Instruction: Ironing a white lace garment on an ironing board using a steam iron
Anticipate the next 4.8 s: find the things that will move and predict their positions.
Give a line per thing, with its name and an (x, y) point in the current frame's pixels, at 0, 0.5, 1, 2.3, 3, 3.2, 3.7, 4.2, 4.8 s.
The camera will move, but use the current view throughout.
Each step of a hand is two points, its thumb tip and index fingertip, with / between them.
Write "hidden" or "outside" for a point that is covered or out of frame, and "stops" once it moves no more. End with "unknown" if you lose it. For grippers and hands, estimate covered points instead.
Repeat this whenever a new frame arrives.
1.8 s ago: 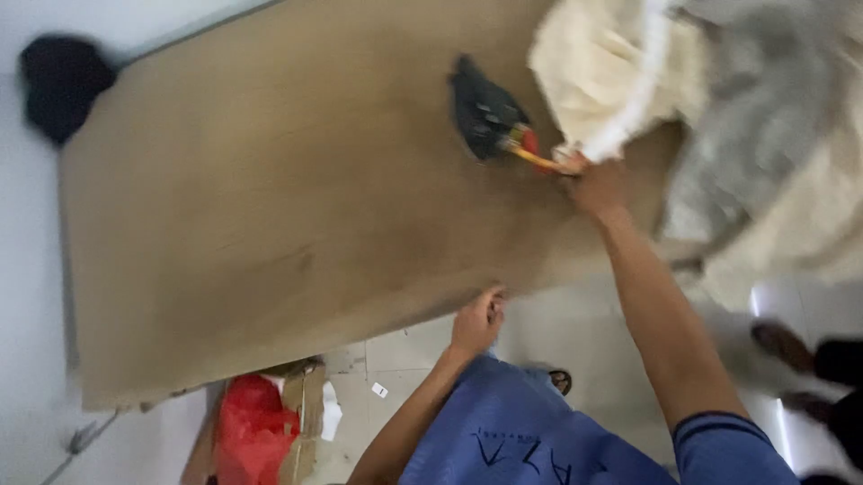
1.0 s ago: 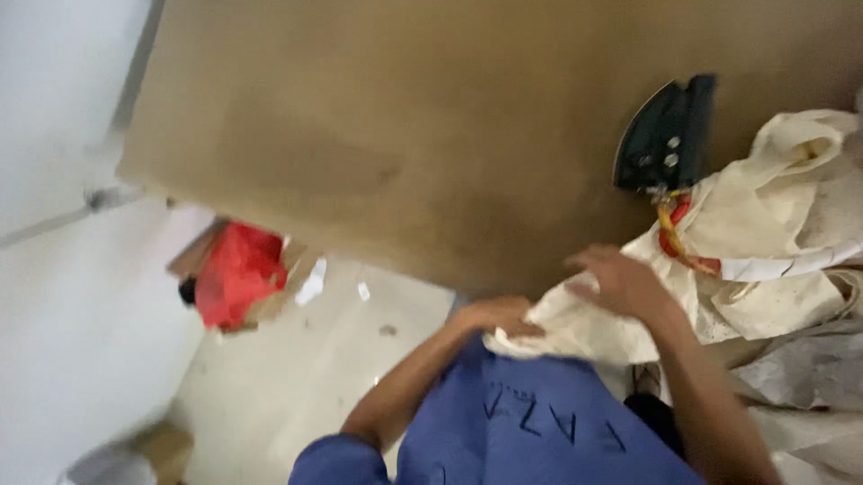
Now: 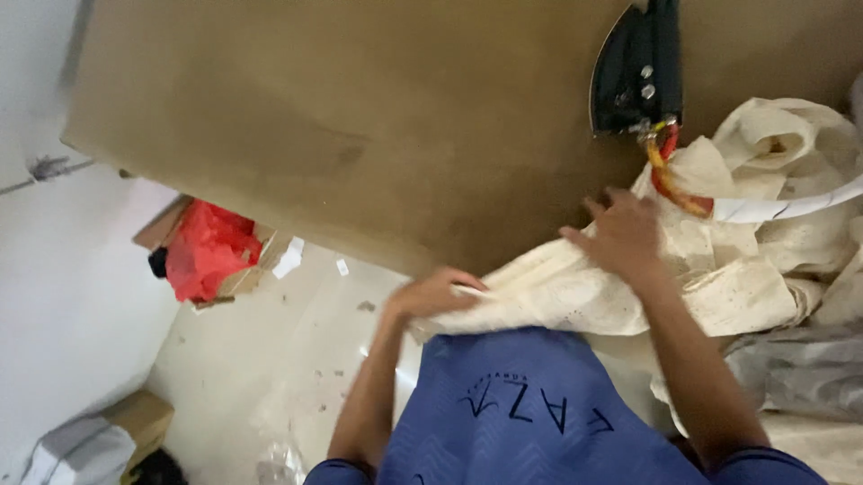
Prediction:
cream-white lace blouse: (674, 256) (526, 249) (428, 207) (324, 175) (322, 289) (319, 336) (365, 269) (335, 251) (306, 135)
left hand: (477, 299)/(487, 291) (178, 157)/(183, 145) (292, 179)/(294, 152) (332, 250)/(332, 243) (340, 350)/(335, 343) (211, 355)/(226, 332) (181, 256)/(163, 237) (114, 256)/(118, 256) (243, 9)/outside
right hand: (564, 229)/(589, 202) (472, 221)/(492, 180) (345, 141)/(344, 81) (421, 208)/(403, 179) (397, 302)/(409, 269) (425, 351)/(423, 348) (494, 273)/(517, 255) (485, 314)/(494, 328) (518, 121)/(535, 99)

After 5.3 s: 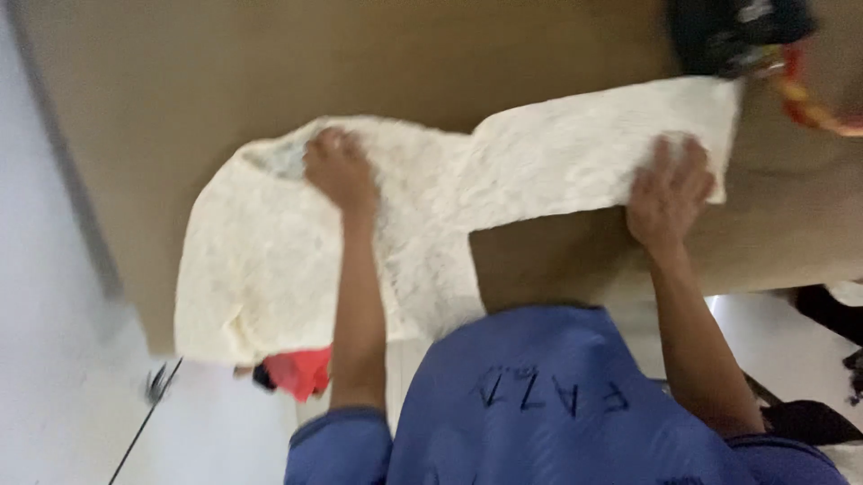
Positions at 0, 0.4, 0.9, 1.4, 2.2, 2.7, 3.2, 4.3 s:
cream-white lace blouse: (398, 222) (382, 234) (342, 222) (331, 221) (320, 222) stops
black steam iron with hose: (735, 32) (735, 32) (735, 32) (735, 32) (704, 3) (665, 214) (651, 122) (540, 193)
left hand: (347, 147)/(340, 133) (337, 145)/(308, 144) (261, 107)/(247, 114) (642, 127)/(650, 85) (672, 125)/(679, 76) (648, 110)/(664, 70) (625, 107)/(645, 75) (404, 202)/(451, 153)
right hand: (646, 172)/(664, 146) (701, 192)/(719, 195) (700, 141)/(700, 142) (667, 163)/(678, 161) outside (670, 202)/(691, 199) (671, 84)/(689, 105) (501, 196)/(533, 189)

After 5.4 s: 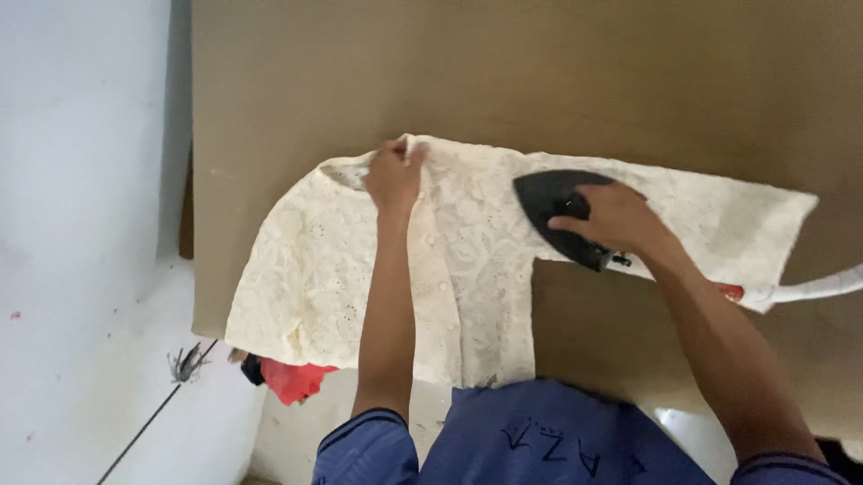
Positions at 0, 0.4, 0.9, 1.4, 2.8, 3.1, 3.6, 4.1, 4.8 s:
cream-white lace blouse: (431, 263) (424, 261) (424, 258) (454, 263) (640, 311) (621, 363) (764, 475) (754, 359) (725, 312)
black steam iron with hose: (573, 213) (563, 170) (462, 165) (541, 224) outside stops
left hand: (425, 149)/(404, 151) (419, 136)/(410, 159) (390, 130)/(391, 146) (477, 172)/(477, 153) (676, 358)/(653, 348) (618, 411)/(609, 393) outside (446, 252)/(431, 237) (664, 202)/(651, 197)
right hand: (552, 224)/(583, 212) (539, 187)/(578, 177) (432, 168)/(461, 153) (511, 228)/(539, 217) (660, 342)/(655, 310) (661, 373)/(666, 367) (836, 471)/outside (798, 202)/(803, 199) (714, 191)/(722, 191)

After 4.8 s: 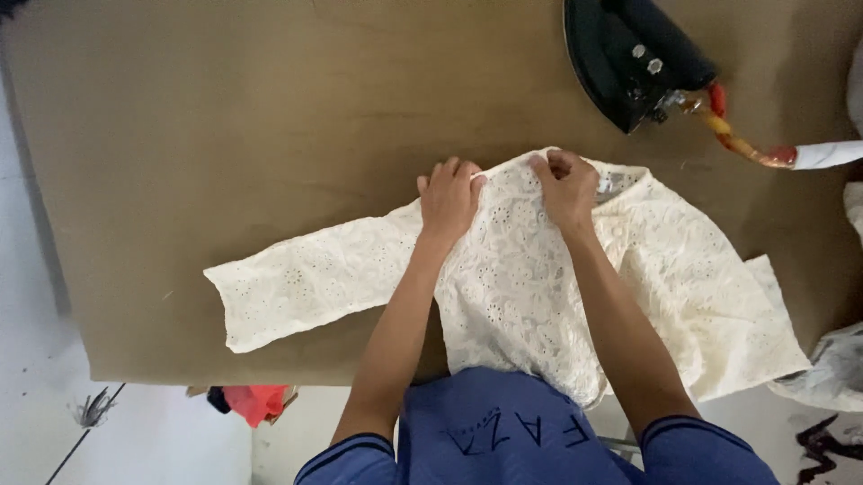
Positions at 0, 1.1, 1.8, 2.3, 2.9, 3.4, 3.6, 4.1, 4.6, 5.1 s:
cream-white lace blouse: (560, 276) (550, 295) (530, 286) (534, 299) (528, 303) (545, 294) (532, 279) (556, 287) (558, 250) (571, 259)
black steam iron with hose: (634, 61) (537, 205) (492, 125) (506, 111) (506, 111) (506, 111) (475, 158) (398, 273) (398, 314) (308, 339)
left hand: (484, 179)/(476, 176) (482, 163)/(463, 175) (376, 252)/(369, 241) (256, 335)/(231, 345) (223, 334)/(228, 333) (243, 333)/(243, 339) (247, 347)/(240, 354) (244, 335)/(246, 350) (242, 328)/(226, 322) (234, 325)/(208, 317)
right hand: (534, 159)/(546, 156) (539, 182)/(564, 197) (473, 88)/(519, 100) (443, 202)/(444, 184) (422, 253)/(422, 211) (448, 216)/(445, 178) unknown

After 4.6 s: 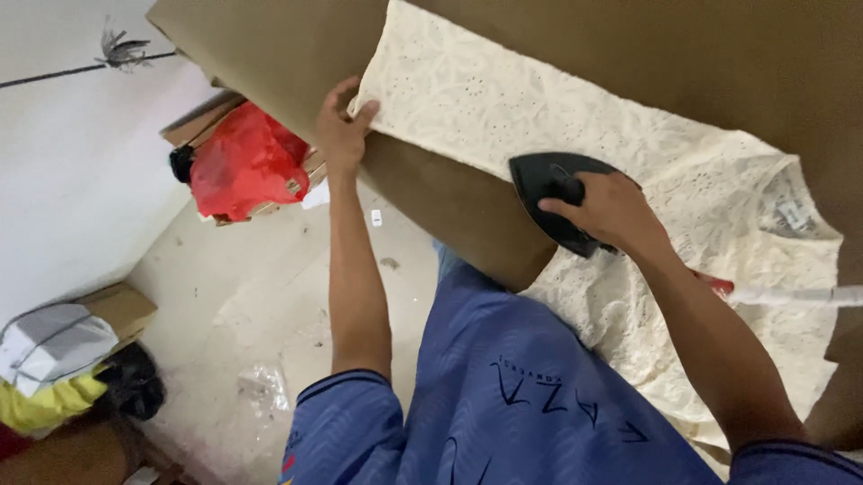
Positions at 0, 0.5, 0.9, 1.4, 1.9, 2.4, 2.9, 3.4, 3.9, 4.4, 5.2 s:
cream-white lace blouse: (688, 249) (683, 265) (683, 265) (663, 264) (661, 226) (667, 252) (677, 273) (677, 273) (693, 280) (684, 265) (643, 272)
black steam iron with hose: (566, 195) (465, 157) (417, 136) (396, 136) (413, 18) (498, 106) (554, 178) (703, 92) (639, 208) (693, 74) (736, 70)
left hand: (373, 98)/(357, 80) (376, 88)/(347, 59) (358, 79)/(327, 41) outside outside (410, 7)/(404, 4) (495, 86)/(500, 51) (575, 92)/(576, 65) (693, 114)/(681, 117) (686, 123)/(684, 103) (579, 152)/(572, 141)
right hand: (541, 201)/(579, 205) (427, 158)/(470, 158) (372, 134)/(417, 136) (341, 128)/(373, 125) outside (463, 63)/(499, 73) (541, 141)/(575, 152) (736, 86)/(766, 98) (692, 180)/(700, 200) (766, 16)/(792, 43) (808, 370)/(836, 375)

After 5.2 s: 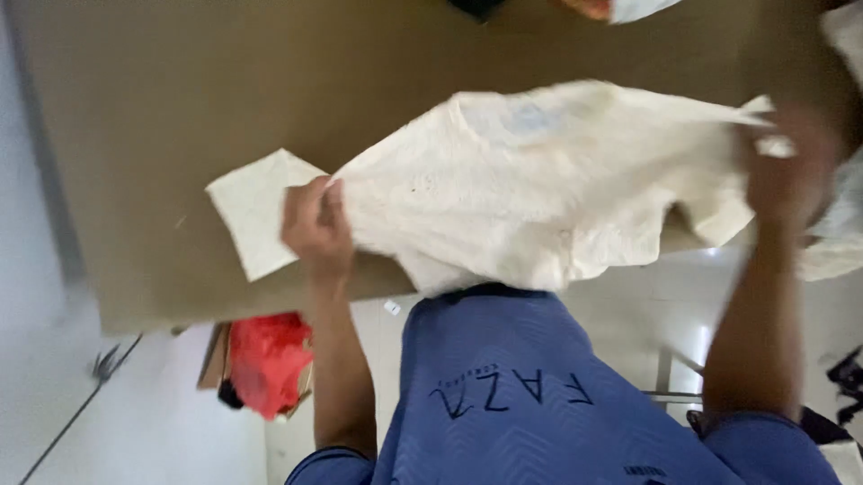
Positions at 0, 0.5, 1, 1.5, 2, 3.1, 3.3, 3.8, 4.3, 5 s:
cream-white lace blouse: (526, 189) (468, 259) (425, 197) (428, 166) (422, 155) stops
black steam iron with hose: (477, 8) (477, 8) (477, 8) (477, 8) outside outside outside (399, 48) (436, 130) (539, 230)
left hand: (334, 187)/(334, 181) (228, 338)/(231, 324) (169, 176)/(171, 178) (376, 95)/(352, 66) (382, 77)/(353, 48) (354, 113)/(337, 86) (366, 118)/(363, 93) (390, 108)/(398, 90) (441, 98)/(434, 74) (570, 158)/(584, 146)
right hand: (734, 130)/(755, 114) (686, 223)/(705, 246) (626, 67)/(650, 102) (427, 88)/(431, 54) outside (342, 61)/(371, 50) (348, 36)/(384, 29) (425, 98)/(459, 98) (433, 183)/(468, 181) (500, 259)/(529, 267)

